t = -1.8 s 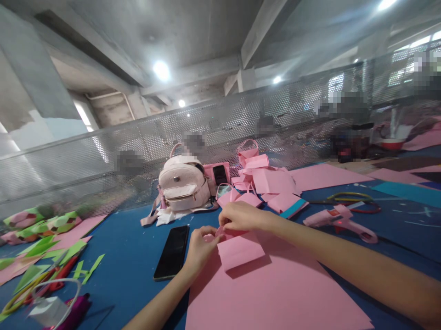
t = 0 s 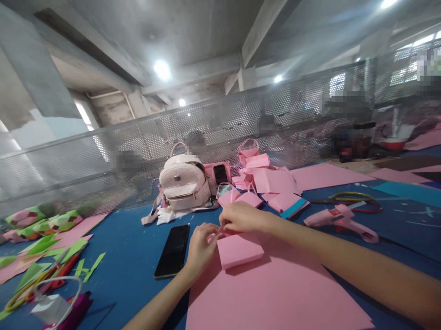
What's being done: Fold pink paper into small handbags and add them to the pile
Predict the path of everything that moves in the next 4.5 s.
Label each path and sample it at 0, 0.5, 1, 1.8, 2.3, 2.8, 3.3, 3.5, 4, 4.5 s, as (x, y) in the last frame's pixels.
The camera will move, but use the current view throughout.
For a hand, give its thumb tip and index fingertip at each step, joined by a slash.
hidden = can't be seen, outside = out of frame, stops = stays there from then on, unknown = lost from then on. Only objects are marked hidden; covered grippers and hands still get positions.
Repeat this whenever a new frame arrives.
right hand: (226, 228)/(225, 230) (229, 224)/(226, 228) (225, 223)/(223, 227) (221, 223)/(220, 226) (221, 223)/(220, 226) (220, 223)/(220, 226) (220, 223)/(219, 226) (219, 223)/(220, 226) (219, 223)/(219, 226) (223, 223)/(222, 226)

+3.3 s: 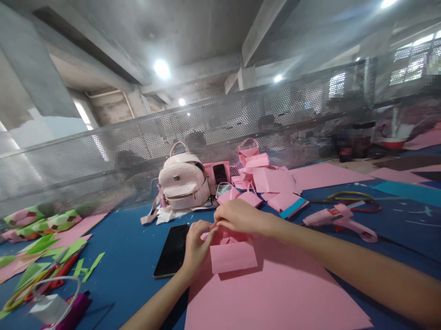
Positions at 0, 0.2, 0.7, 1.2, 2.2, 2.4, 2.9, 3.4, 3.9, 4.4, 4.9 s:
left hand: (216, 227)/(217, 235) (215, 226)/(217, 235) (215, 226)/(217, 236) (221, 230)/(223, 235) (222, 231)/(214, 239) (223, 232)/(213, 239) (222, 230)/(220, 235) (221, 228)/(222, 232) (219, 227)/(220, 234) (221, 229)/(215, 238) (225, 230)/(217, 237)

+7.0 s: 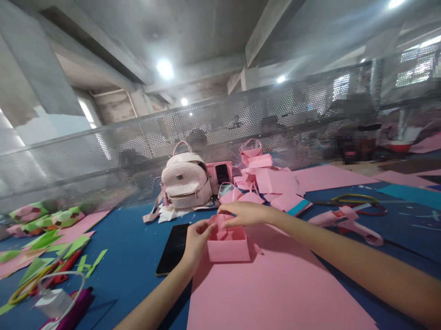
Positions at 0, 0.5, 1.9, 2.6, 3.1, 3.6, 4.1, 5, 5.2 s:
pink paper handbag with strip handle: (228, 243) (224, 235) (226, 242) (232, 245) (233, 245) (239, 248) (241, 248) (240, 253) (238, 261)
left hand: (219, 224)/(218, 230) (213, 220)/(214, 224) (216, 224)/(218, 225) (221, 227)/(222, 222) (222, 227)/(223, 223) (227, 230)/(227, 224) (227, 230)/(227, 225) (233, 237)/(223, 206) (239, 244)/(244, 225)
right hand: (224, 227)/(222, 220) (238, 223)/(235, 222) (253, 219)/(255, 226) (251, 228)/(249, 225) (252, 232)/(249, 227) (253, 229)/(252, 223) (252, 228)/(254, 226) (249, 228)/(252, 231) (244, 233)/(246, 236)

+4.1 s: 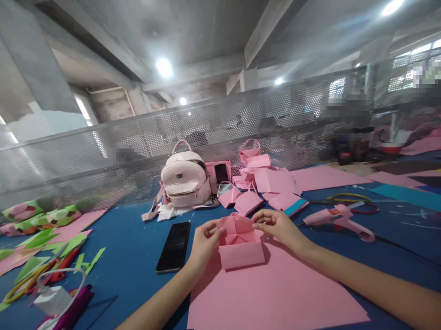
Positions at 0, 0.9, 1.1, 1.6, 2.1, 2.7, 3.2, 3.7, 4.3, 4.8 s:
pink paper handbag with strip handle: (240, 245) (240, 249) (238, 256) (250, 269) (240, 272) (240, 281) (241, 283) (241, 281) (241, 275) (238, 269)
left hand: (227, 227)/(227, 223) (234, 234)/(223, 204) (240, 240)/(245, 222) (238, 232)/(236, 242) (237, 232)/(238, 235) (241, 242)/(240, 247) (237, 245)/(238, 250) (236, 241)/(238, 247) (235, 241)/(236, 247) (232, 237)/(233, 242)
right hand: (251, 225)/(254, 223) (249, 225)/(251, 228) (245, 229)/(246, 233) (239, 226)/(241, 226) (236, 228)/(237, 231) (239, 241)/(235, 242) (240, 236)/(247, 244) (241, 237)/(242, 235) (242, 230)/(243, 230) (345, 234)/(353, 256)

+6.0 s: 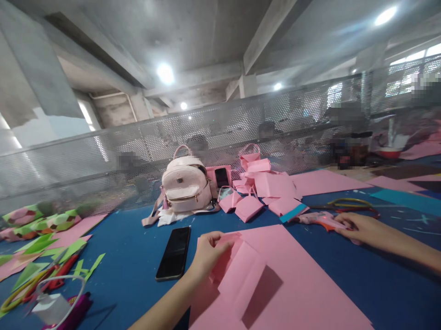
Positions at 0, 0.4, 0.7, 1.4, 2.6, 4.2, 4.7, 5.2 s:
pink paper handbag with strip handle: (239, 274) (239, 274) (238, 272) (238, 275) (238, 273) (235, 265) stops
pink hot glue gun: (328, 221) (335, 218) (328, 210) (269, 226) (266, 222) (323, 211) (339, 220) (340, 219)
left hand: (234, 240)/(233, 244) (234, 239)/(233, 243) (233, 238)/(231, 244) (233, 240)/(229, 247) (234, 239)/(233, 241) (233, 234)/(231, 236) stops
right hand: (334, 223)/(341, 225) (341, 224)/(336, 222) (329, 220)/(323, 217) (272, 239)/(257, 224) (269, 234)/(254, 222) (324, 212)/(320, 218) (342, 222)/(339, 220) (339, 238)/(337, 233)

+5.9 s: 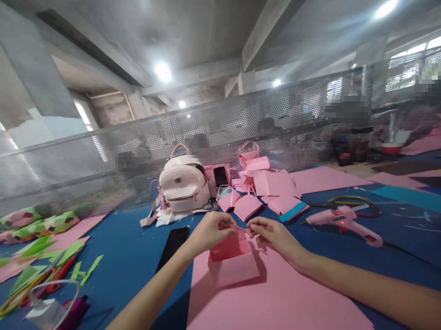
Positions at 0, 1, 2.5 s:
pink paper handbag with strip handle: (232, 259) (231, 265) (236, 270)
left hand: (232, 229)/(238, 231) (233, 235)/(239, 238) (239, 239)/(247, 241)
right hand: (248, 224)/(248, 228) (247, 243)/(247, 241) (246, 246)/(249, 246)

